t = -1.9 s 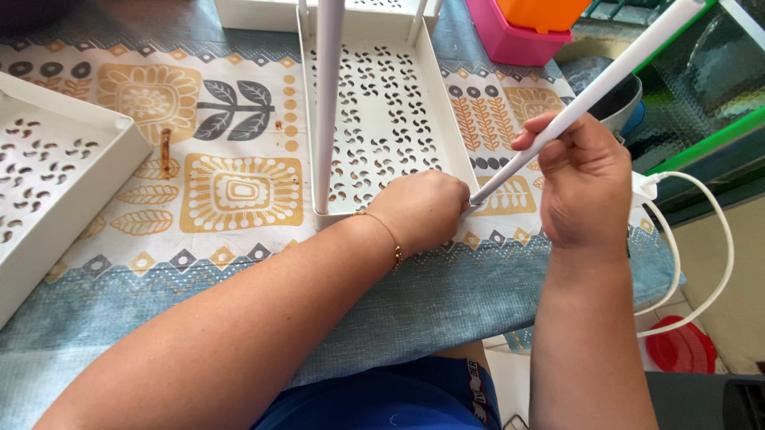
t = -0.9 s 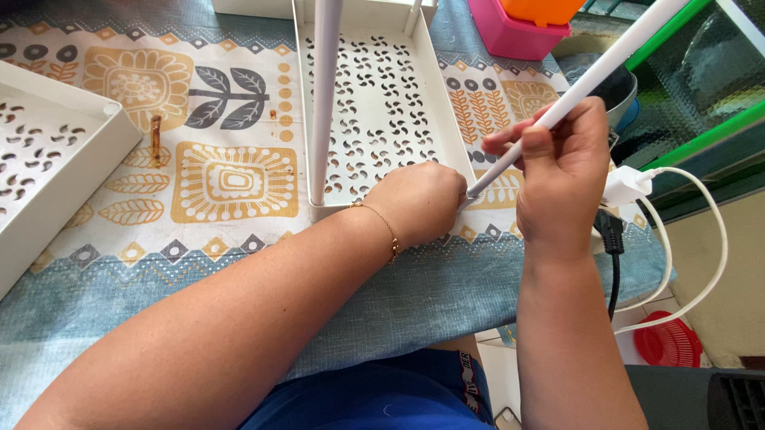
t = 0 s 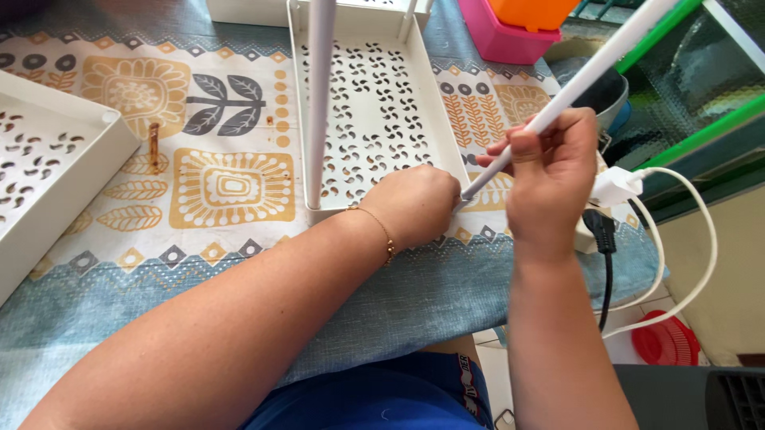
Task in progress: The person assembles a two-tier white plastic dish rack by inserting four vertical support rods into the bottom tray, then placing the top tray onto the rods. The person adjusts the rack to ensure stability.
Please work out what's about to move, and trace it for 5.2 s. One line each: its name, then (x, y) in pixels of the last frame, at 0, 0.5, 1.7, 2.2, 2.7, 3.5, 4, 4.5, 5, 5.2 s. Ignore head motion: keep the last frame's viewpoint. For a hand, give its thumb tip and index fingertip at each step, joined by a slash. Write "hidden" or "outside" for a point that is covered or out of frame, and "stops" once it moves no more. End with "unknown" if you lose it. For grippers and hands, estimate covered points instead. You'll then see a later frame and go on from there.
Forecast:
white perforated base tray with upright rods: (371, 116) (369, 115) (370, 118) (371, 119) (370, 116) (374, 125) (371, 118) (368, 123) (353, 136) (355, 157)
white support rod: (568, 96) (567, 99) (562, 99) (562, 104) (569, 100) (556, 116) (550, 110) (508, 144) (430, 182) (290, 179)
left hand: (446, 208)/(449, 208) (448, 204)/(448, 207) (449, 206)/(447, 209) (449, 208)/(448, 210) (449, 207)/(447, 209) (448, 211)/(448, 214) (438, 211)/(444, 212) (429, 230)/(433, 226) (349, 262)/(363, 267) (253, 248)/(277, 258)
right hand: (516, 126)/(532, 128) (543, 111)/(538, 108) (533, 124)/(539, 114) (512, 129)/(533, 125) (568, 100)/(543, 105) (538, 108)/(539, 122) (610, 62)/(556, 58) (441, 148)/(419, 129) (427, 167)/(419, 166) (386, 220)/(400, 202)

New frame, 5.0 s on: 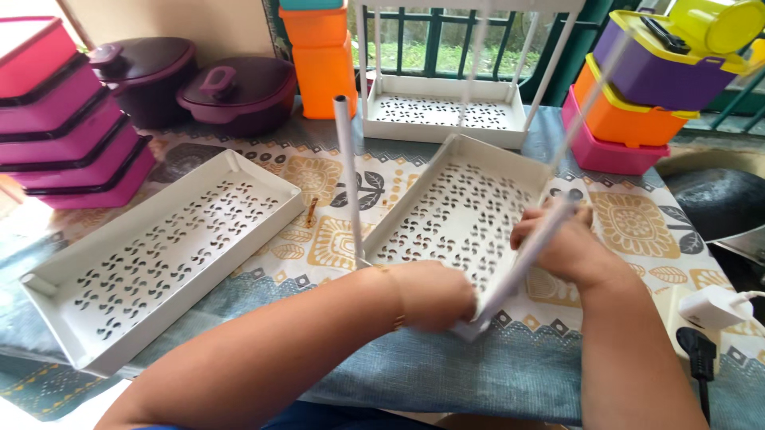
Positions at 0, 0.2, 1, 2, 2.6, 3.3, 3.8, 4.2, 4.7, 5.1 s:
white perforated base tray with upright rods: (460, 221) (460, 236) (422, 230) (419, 231) (419, 231) (421, 232) (432, 207) (435, 207) (445, 213) (460, 209)
white perforated top tray: (167, 253) (167, 253) (112, 248) hidden outside outside outside outside outside (563, 19)
white support rod: (522, 263) (410, 246) (295, 197) (370, 163) (370, 163) (299, 230) (328, 110) (328, 109) (338, 111) (347, 116)
left hand: (445, 317)/(457, 325) (377, 292)/(392, 304) (170, 236)/(181, 233) unknown
right hand: (524, 252)/(516, 250) (480, 290)/(494, 277) (462, 280)/(449, 270) (606, 192)/(621, 176) (610, 186)/(640, 152) (499, 232)/(489, 227) (482, 264)/(481, 252) (479, 272)/(484, 247) (479, 281)/(485, 268) (442, 275)/(434, 255)

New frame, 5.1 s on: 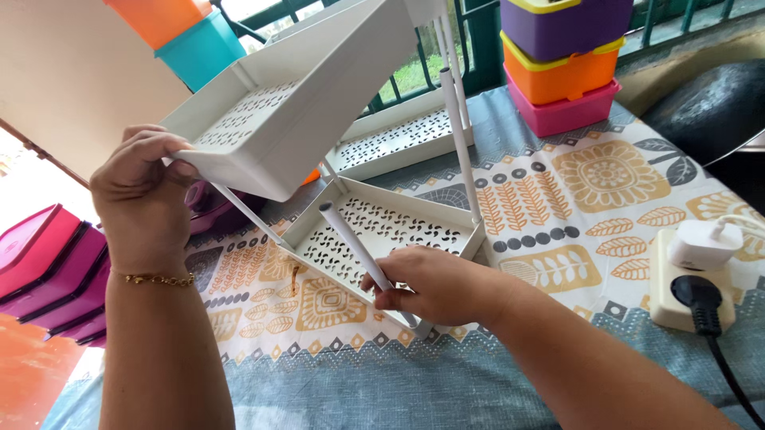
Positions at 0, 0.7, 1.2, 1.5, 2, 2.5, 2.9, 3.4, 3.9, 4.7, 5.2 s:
white perforated base tray with upright rods: (380, 242) (395, 239) (376, 241) (375, 245) (374, 244) (369, 247) (368, 245) (379, 236) (384, 247) (355, 275) (349, 278)
white perforated top tray: (287, 102) (279, 80) (249, 79) (256, 82) (253, 89) (255, 94) (264, 95) (281, 107) (275, 157) (252, 171) (251, 163)
white support rod: (247, 213) (247, 226) (240, 233) (236, 229) (238, 233) (240, 236) (240, 233) (257, 220) (279, 174) (316, 96) (326, 104)
left hand: (199, 157)/(188, 150) (184, 113)/(196, 80) (265, 137)/(182, 51) (264, 144)/(183, 51) (263, 151)/(198, 64) (245, 141)/(215, 85) (235, 141)/(222, 89) (248, 155)/(228, 123) (244, 218)/(211, 195) (175, 224)/(157, 194) (270, 233)/(242, 171)
right hand: (379, 312)/(375, 293) (401, 231)/(384, 213) (414, 228)/(390, 204) (418, 223)/(391, 197) (419, 222)/(392, 196) (420, 221)/(394, 198) (420, 222)/(393, 199) (401, 250)/(382, 234) (359, 328)/(355, 292) (394, 248)/(387, 220) (389, 264)/(378, 237)

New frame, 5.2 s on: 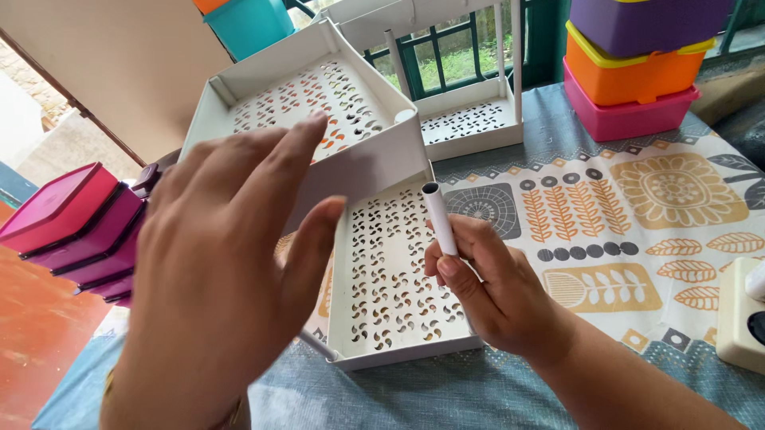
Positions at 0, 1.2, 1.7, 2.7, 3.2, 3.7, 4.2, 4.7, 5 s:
white perforated base tray with upright rods: (400, 269) (426, 252) (422, 246) (421, 221) (421, 215) (418, 193) (426, 199) (431, 199) (430, 193)
white perforated top tray: (305, 125) (295, 119) (271, 116) (214, 94) (207, 83) (217, 76) (232, 81) (233, 81) (230, 73)
white support rod: (397, 66) (375, 162) (355, 145) (286, 127) (271, 119) (294, 117) (306, 121) (318, 128) (320, 120)
left hand: (329, 207)/(307, 128) (255, 170)/(237, 175) (215, 168)/(202, 179) (120, 166)/(138, 171) (111, 161)/(124, 159) (128, 164)/(136, 156) (136, 156)/(151, 151) stops
right hand: (446, 259)/(435, 226) (428, 286)/(411, 224) (405, 267)/(383, 201) (345, 237)/(310, 156) (341, 215)/(322, 146) (365, 221)/(336, 149) (364, 214)/(337, 159) (361, 223)/(334, 159) (357, 221)/(330, 160)

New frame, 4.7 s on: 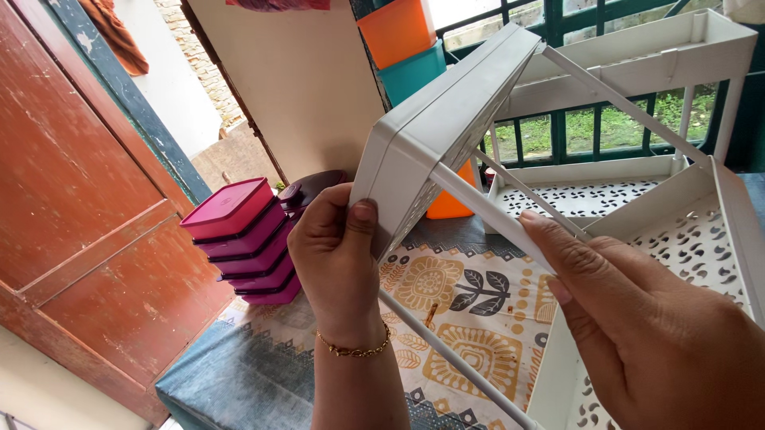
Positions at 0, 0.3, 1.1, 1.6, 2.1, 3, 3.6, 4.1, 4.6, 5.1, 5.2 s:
white perforated base tray with upright rods: (657, 293) (660, 287) (628, 321) (579, 332) (565, 318) (715, 341) (701, 335) (705, 338) (708, 341) (686, 330) (683, 330)
white perforated top tray: (436, 131) (436, 124) (499, 139) (558, 190) (536, 164) (553, 90) (479, 68) (484, 70) (486, 72) stops
white support rod: (526, 191) (533, 185) (570, 190) (618, 208) (671, 227) outside outside outside outside outside outside
left hand: (366, 193)/(372, 191) (367, 196)/(373, 192) (346, 236)/(379, 225) (491, 337)/(464, 257) (401, 226)/(409, 169) (467, 204)/(410, 164) (456, 197)/(378, 146) (453, 192)/(381, 148) (453, 200)/(389, 157) (443, 205)/(393, 165) (443, 205)/(394, 166)
right hand: (558, 296)/(541, 225) (559, 295)/(542, 227) (494, 349)/(492, 314) (447, 394)/(461, 355) (744, 187)/outside outside (764, 228)/outside (736, 238)/(739, 164) (724, 245)/(724, 179) (701, 257)/(703, 198) (698, 258)/(700, 199)

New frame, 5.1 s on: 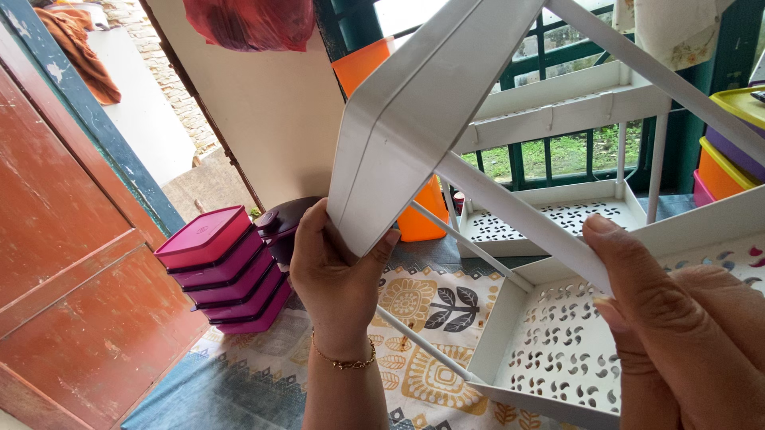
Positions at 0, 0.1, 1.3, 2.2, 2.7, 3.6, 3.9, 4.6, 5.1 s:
white perforated base tray with upright rods: (586, 334) (583, 334) (545, 350) (487, 329) (544, 365) (553, 333) (553, 330) (517, 347) (551, 321)
white perforated top tray: (418, 119) (418, 119) (476, 184) (441, 193) (432, 204) (415, 184) (418, 185) (411, 208) (470, 197)
white support rod: (660, 78) (660, 76) (666, 233) (554, 291) (564, 302) (471, 308) (473, 306) (501, 311) (656, 241)
left hand: (391, 231)/(344, 196) (392, 231)/(345, 197) (402, 249)/(380, 218) (432, 276)/(422, 223) (425, 281)/(369, 224) (421, 254)/(353, 192) (422, 256)/(356, 201) (457, 269)/(393, 205) (425, 309)/(410, 238)
right hand: (594, 270)/(593, 221) (593, 272)/(591, 222) (470, 340)/(468, 320) (539, 255)/(555, 256) (539, 281)/(524, 261) (479, 329)/(462, 282) (482, 327)/(469, 279) (503, 314)/(479, 275) (647, 213)/(629, 220)

